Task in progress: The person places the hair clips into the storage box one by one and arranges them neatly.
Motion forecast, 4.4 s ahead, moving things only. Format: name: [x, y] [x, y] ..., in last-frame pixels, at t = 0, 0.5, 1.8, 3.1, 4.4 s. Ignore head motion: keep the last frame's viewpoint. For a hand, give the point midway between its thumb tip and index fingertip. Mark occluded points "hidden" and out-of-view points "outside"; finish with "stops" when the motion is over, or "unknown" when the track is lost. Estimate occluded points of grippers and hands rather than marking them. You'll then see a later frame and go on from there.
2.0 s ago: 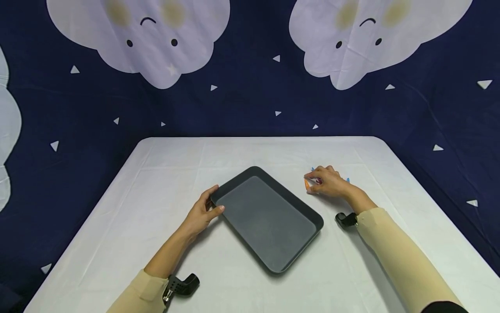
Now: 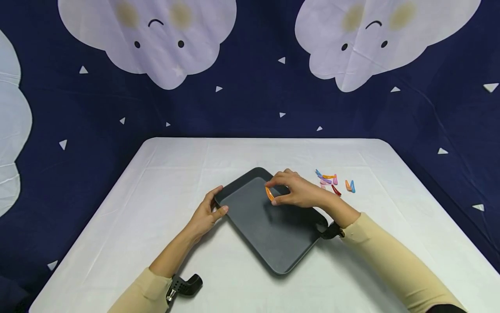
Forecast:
orange hair clip: [270, 194] [255, 203] [242, 222] [242, 229] [242, 228]
right hand: [269, 196] [255, 205] [241, 223] [240, 231] [263, 202]

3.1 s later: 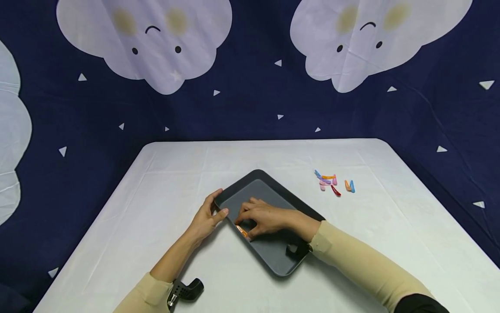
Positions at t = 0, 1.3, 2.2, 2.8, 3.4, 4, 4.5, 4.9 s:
right hand: [241, 233] [262, 204] [332, 176] [349, 177] [353, 183] stops

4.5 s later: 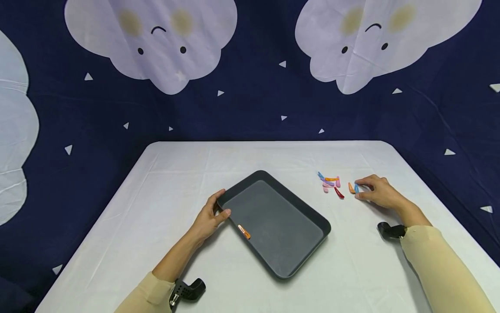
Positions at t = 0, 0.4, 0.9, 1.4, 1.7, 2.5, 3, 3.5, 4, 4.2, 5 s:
blue hair clip: [357, 188] [358, 187] [343, 175] [316, 174] [304, 175] [265, 193] [255, 203] [249, 215] [248, 223] [247, 225] [248, 228]
right hand: [356, 189] [357, 187] [343, 176] [315, 175] [303, 177] [264, 193] [253, 204] [248, 216] [247, 224] [247, 226] [247, 230]

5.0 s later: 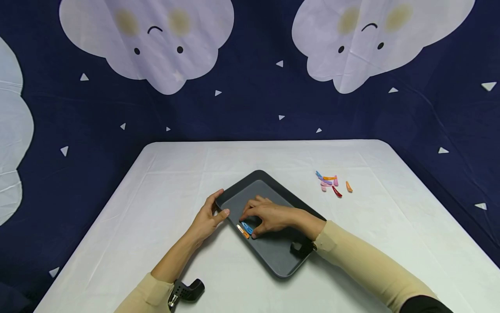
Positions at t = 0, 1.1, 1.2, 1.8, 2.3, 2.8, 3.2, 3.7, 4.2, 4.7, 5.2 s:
right hand: [246, 230] [246, 229] [246, 227] [264, 199] [293, 183] [318, 176] [334, 177] [345, 180] [350, 183] stops

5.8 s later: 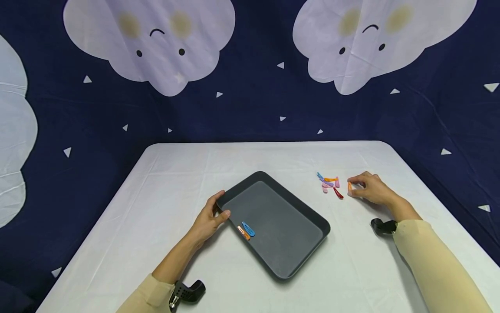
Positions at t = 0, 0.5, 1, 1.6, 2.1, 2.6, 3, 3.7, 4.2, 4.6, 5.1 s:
light orange hair clip: [349, 187] [350, 186] [347, 182] [332, 174] [315, 174] [295, 178] [282, 184] [262, 198] [255, 209] [252, 215] [252, 220]
right hand: [350, 187] [351, 185] [347, 181] [332, 176] [314, 175] [295, 180] [282, 186] [260, 200] [254, 209] [251, 216] [250, 221]

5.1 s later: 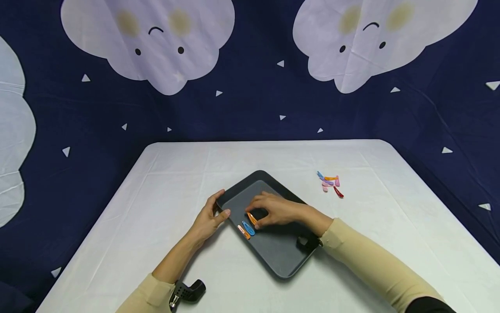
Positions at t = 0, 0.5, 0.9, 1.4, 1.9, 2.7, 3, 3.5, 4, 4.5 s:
right hand: [250, 220] [251, 224] [251, 225] [250, 226] [250, 226] [252, 220] [258, 209] [278, 191] [305, 181] [323, 179]

